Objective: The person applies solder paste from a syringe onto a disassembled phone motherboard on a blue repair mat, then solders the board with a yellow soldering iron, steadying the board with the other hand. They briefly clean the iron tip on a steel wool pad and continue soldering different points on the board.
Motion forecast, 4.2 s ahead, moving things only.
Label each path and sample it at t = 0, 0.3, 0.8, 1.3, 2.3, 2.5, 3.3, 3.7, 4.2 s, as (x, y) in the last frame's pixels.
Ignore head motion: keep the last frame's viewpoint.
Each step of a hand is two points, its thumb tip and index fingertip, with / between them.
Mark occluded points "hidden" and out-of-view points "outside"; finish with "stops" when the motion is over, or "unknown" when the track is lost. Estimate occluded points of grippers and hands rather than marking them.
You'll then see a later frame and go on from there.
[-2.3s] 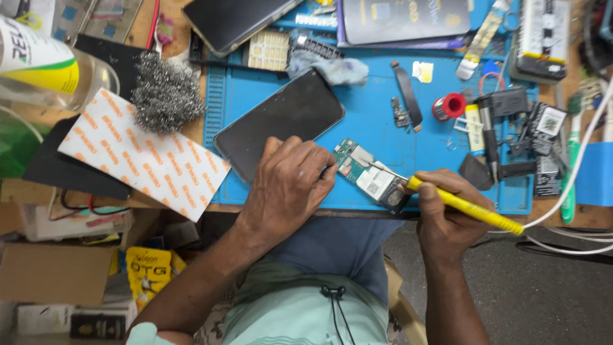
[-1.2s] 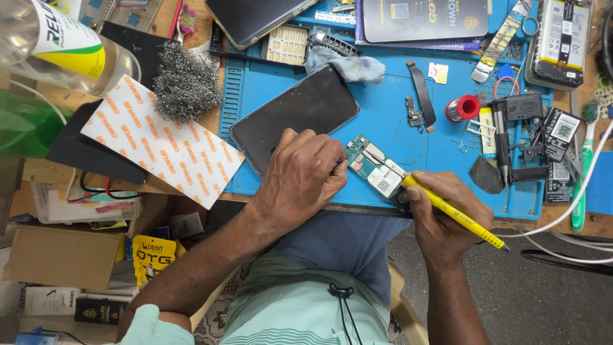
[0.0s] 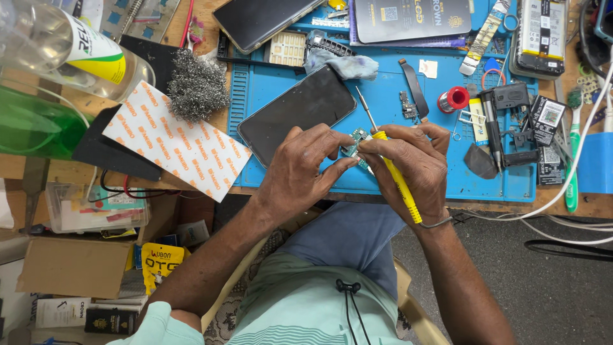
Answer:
yellow soldering iron: (394, 172) (391, 173) (402, 166) (385, 169) (380, 173) (382, 173) (446, 176) (429, 192) (420, 195)
left hand: (356, 164)/(349, 149) (352, 161)/(349, 153) (344, 156)/(339, 156) (344, 152)/(339, 149) (350, 168)/(348, 147) (345, 160)/(344, 153) (340, 154)/(338, 154) (340, 153)/(336, 151) (344, 146)/(335, 146)
right hand: (360, 154)/(365, 145) (359, 155)/(362, 148) (364, 156)/(373, 141) (351, 161)/(356, 144) (350, 157)/(357, 149) (350, 159)/(359, 152) (416, 159)/(427, 141) (408, 173)/(419, 159) (393, 177)/(404, 167)

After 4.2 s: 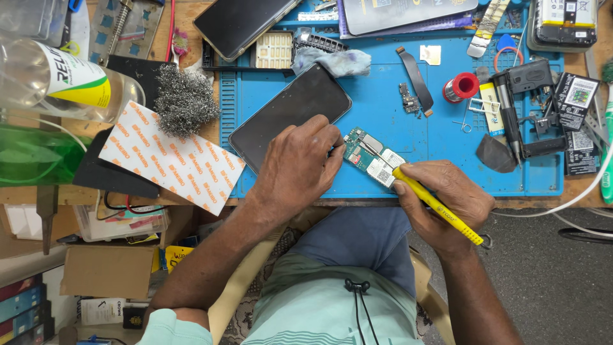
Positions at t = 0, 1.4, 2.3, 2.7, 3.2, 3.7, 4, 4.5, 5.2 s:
yellow soldering iron: (426, 196) (412, 198) (415, 198) (419, 197) (412, 196) (416, 194) (413, 195) (414, 194) (422, 193)
right hand: (396, 178)/(407, 167) (383, 178)/(391, 168) (386, 177)/(394, 167) (390, 176)/(396, 166) (386, 177)/(393, 168) (387, 175)/(394, 166) (384, 176)/(391, 167) (386, 175)/(393, 165) (391, 174)/(399, 164)

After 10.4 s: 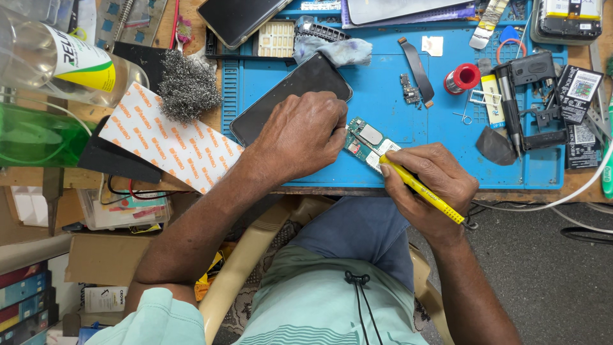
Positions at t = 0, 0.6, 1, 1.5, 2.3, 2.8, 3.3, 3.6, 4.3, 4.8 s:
yellow soldering iron: (412, 182) (498, 178) (521, 186) (520, 184) (524, 182) (542, 183) (448, 180) (423, 178) (419, 179) (418, 178)
right hand: (384, 164)/(390, 153) (472, 154)/(476, 151) (500, 163)/(509, 156) (498, 161)/(505, 153) (504, 157)/(508, 152) (520, 160)/(519, 154) (421, 164)/(426, 154) (393, 159)/(400, 148) stops

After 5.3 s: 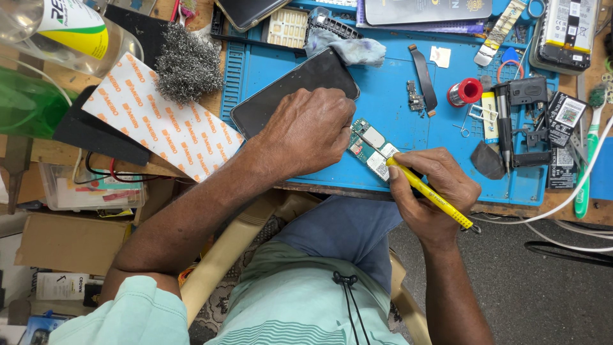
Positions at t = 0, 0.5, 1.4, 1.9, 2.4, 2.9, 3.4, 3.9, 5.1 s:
left hand: (342, 125)/(335, 125) (341, 124)/(332, 126) (339, 124)/(327, 128) (339, 124)/(327, 127) (339, 124)/(327, 127) (344, 122)/(336, 119) (343, 145)/(345, 131) (338, 148)/(347, 136) (335, 148)/(343, 139)

